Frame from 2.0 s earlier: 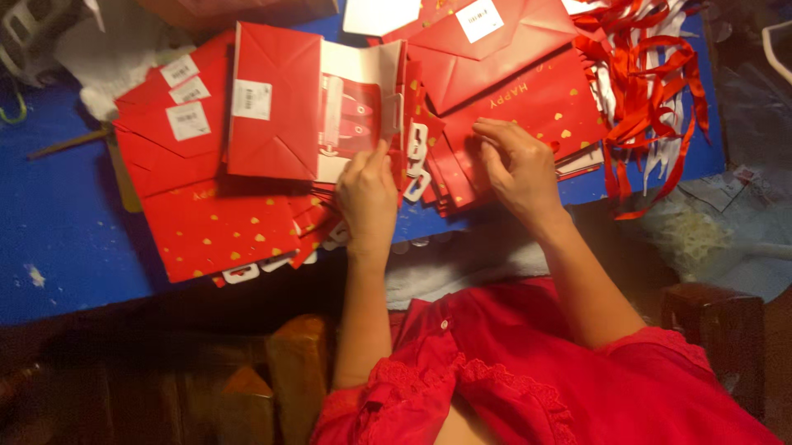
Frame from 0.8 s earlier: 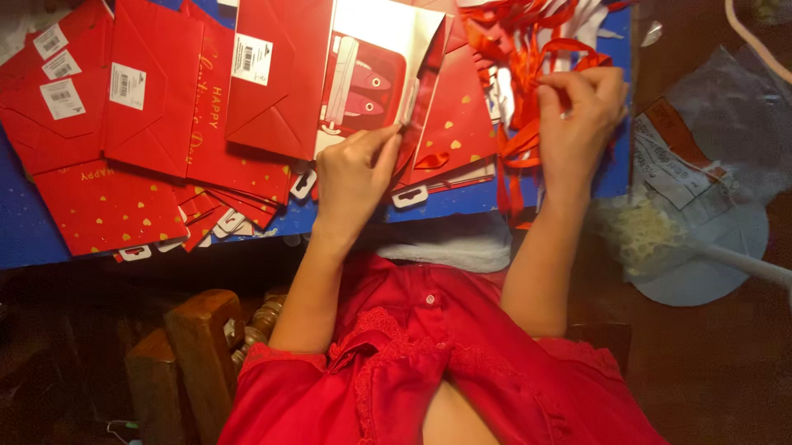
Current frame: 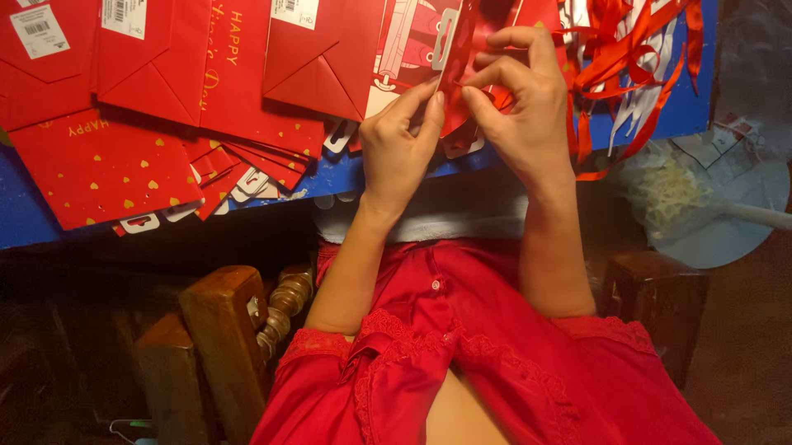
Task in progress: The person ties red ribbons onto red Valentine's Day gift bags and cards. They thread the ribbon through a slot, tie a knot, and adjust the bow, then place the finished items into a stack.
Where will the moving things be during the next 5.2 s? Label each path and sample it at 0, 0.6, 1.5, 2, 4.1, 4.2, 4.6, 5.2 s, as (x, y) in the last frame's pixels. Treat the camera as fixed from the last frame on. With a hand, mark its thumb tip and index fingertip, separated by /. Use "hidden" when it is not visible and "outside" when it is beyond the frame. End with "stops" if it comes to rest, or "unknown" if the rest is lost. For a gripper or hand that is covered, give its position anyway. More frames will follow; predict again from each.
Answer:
red satin ribbon: (476, 93) (466, 125) (454, 93) (447, 100) (426, 122) (425, 108) (420, 106) (430, 107)
left hand: (439, 97)/(437, 76) (443, 112)/(447, 93) (446, 100)/(445, 89) (439, 105)/(436, 99) unknown
right hand: (470, 90)/(478, 86) (475, 100)/(476, 86) (452, 115)/(462, 79) (457, 109)/(456, 91) (445, 112)/(448, 92) (444, 112)/(447, 91) (446, 108)/(447, 90) (451, 117)/(449, 97)

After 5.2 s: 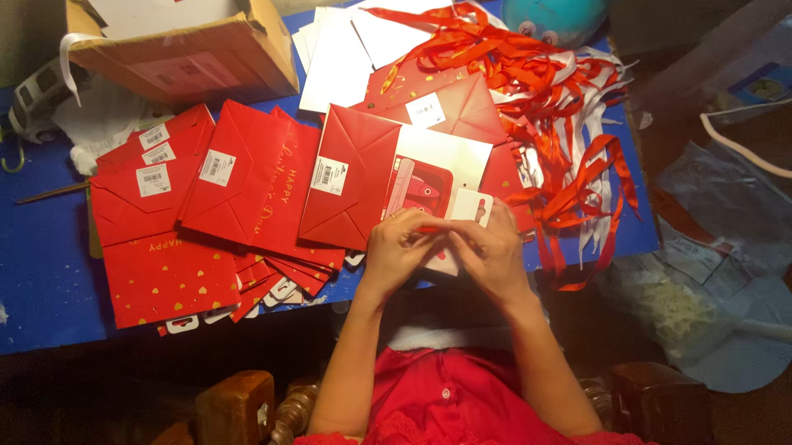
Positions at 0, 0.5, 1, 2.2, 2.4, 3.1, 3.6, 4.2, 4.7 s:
red satin ribbon: (433, 229) (450, 234) (432, 216) (429, 222) (421, 223) (427, 201) (426, 200) (432, 215) (443, 217)
left hand: (445, 238)/(448, 221) (441, 232)/(443, 226) (423, 216)/(429, 214) (423, 199)/(423, 183) (405, 197)/(405, 182) (453, 230)/(447, 211) (443, 227)/(434, 223) (430, 219)/(428, 203) (438, 221)/(437, 215)

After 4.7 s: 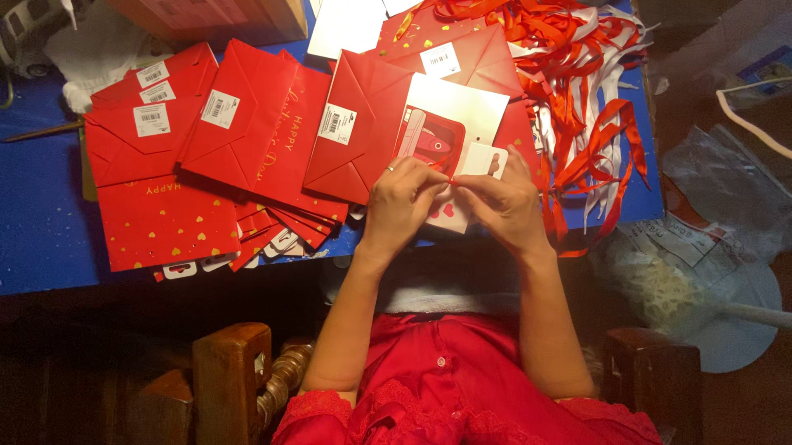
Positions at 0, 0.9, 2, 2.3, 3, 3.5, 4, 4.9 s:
red satin ribbon: (447, 182) (420, 196) (450, 195) (451, 195) (436, 199) stops
left hand: (442, 186)/(441, 179) (330, 172)/(332, 134) (458, 138)/(451, 138) (462, 132)/(453, 132) (464, 132)/(459, 139) (461, 138)/(446, 151) (465, 131)/(460, 151) (470, 149)/(464, 153)
right hand: (462, 192)/(460, 179) (468, 188)/(504, 130) (500, 139)/(491, 125) (492, 141)/(487, 125) (479, 145)/(476, 131) (477, 146)/(476, 132) (504, 133)/(501, 136) (495, 140)/(491, 140)

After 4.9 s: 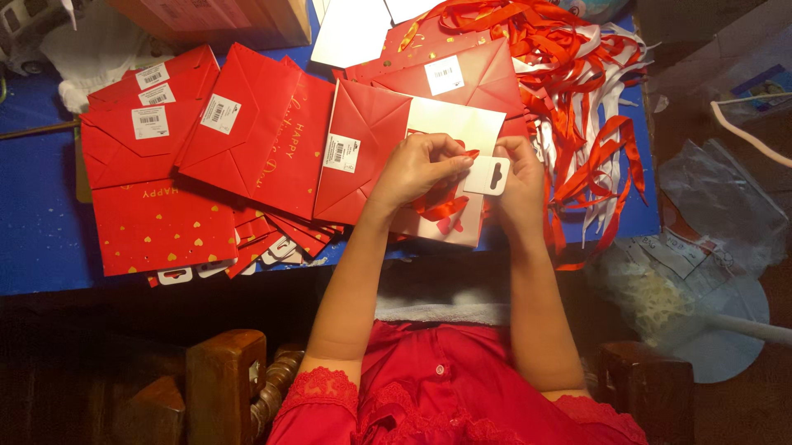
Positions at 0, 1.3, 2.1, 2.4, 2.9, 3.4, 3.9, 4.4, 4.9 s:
red satin ribbon: (437, 206) (428, 193) (417, 178) (441, 194) (432, 197) (432, 197) (437, 196) stops
left hand: (470, 158)/(464, 162) (422, 112)/(412, 99) (507, 373)/(511, 371) (474, 139)/(468, 116) (456, 146)/(452, 154) stops
right hand: (494, 150)/(490, 149) (481, 159)/(476, 149) (478, 162)/(472, 148) (474, 160)/(471, 148) (481, 156)/(481, 150) (481, 154)/(486, 131) (497, 146)/(494, 144) (478, 153)/(477, 143) (497, 148)/(492, 146)

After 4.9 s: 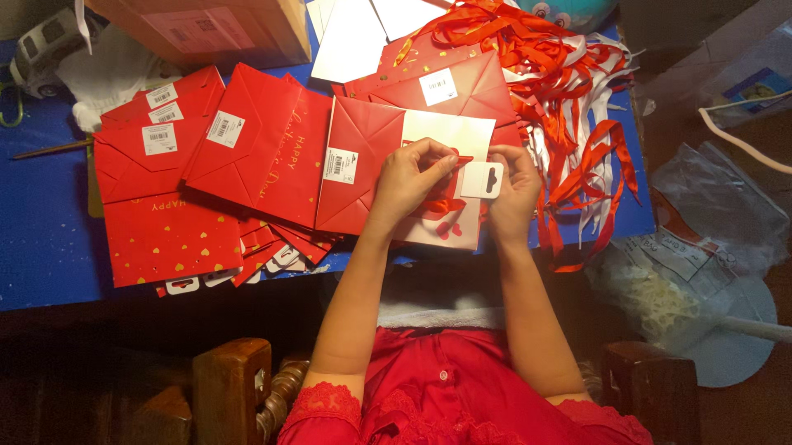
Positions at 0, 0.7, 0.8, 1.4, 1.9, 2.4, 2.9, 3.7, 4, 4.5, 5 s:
red satin ribbon: (439, 203) (439, 171) (436, 171) (446, 162) (448, 166) (445, 166) (450, 173) (452, 174) (452, 171) stops
left hand: (454, 158)/(452, 159) (433, 140)/(433, 129) (429, 143)/(429, 131) (463, 158)/(453, 141) (460, 162)/(455, 148) (452, 159)/(441, 156) (446, 161)/(442, 162) (452, 166)/(445, 165) (453, 167)/(445, 167) (458, 172)/(449, 168) (462, 174)/(451, 170)
right hand: (493, 156)/(488, 153) (483, 162)/(478, 159) (483, 163)/(481, 160) (476, 166)/(474, 157) (480, 163)/(483, 160) (475, 165)/(474, 156) (490, 154)/(489, 156) (488, 159)/(491, 158) (475, 168)/(483, 147) (493, 156)/(492, 156) (479, 163)/(482, 158)

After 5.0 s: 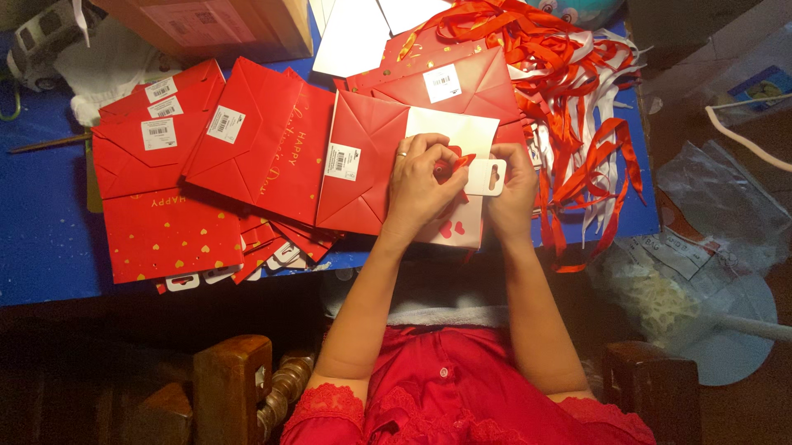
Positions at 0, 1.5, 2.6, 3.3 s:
red and white gift bag with suitcase print: (402, 168) (420, 160) (400, 156) (416, 138)
red satin ribbon: (457, 164) (471, 191) (443, 172) hidden
left hand: (465, 171)/(453, 167) (473, 230)/(485, 189) (429, 211)/(443, 198) (478, 173)/(460, 130)
right hand: (482, 160)/(485, 155) (465, 191)/(462, 185) (499, 198)/(493, 168) (489, 180)/(477, 165)

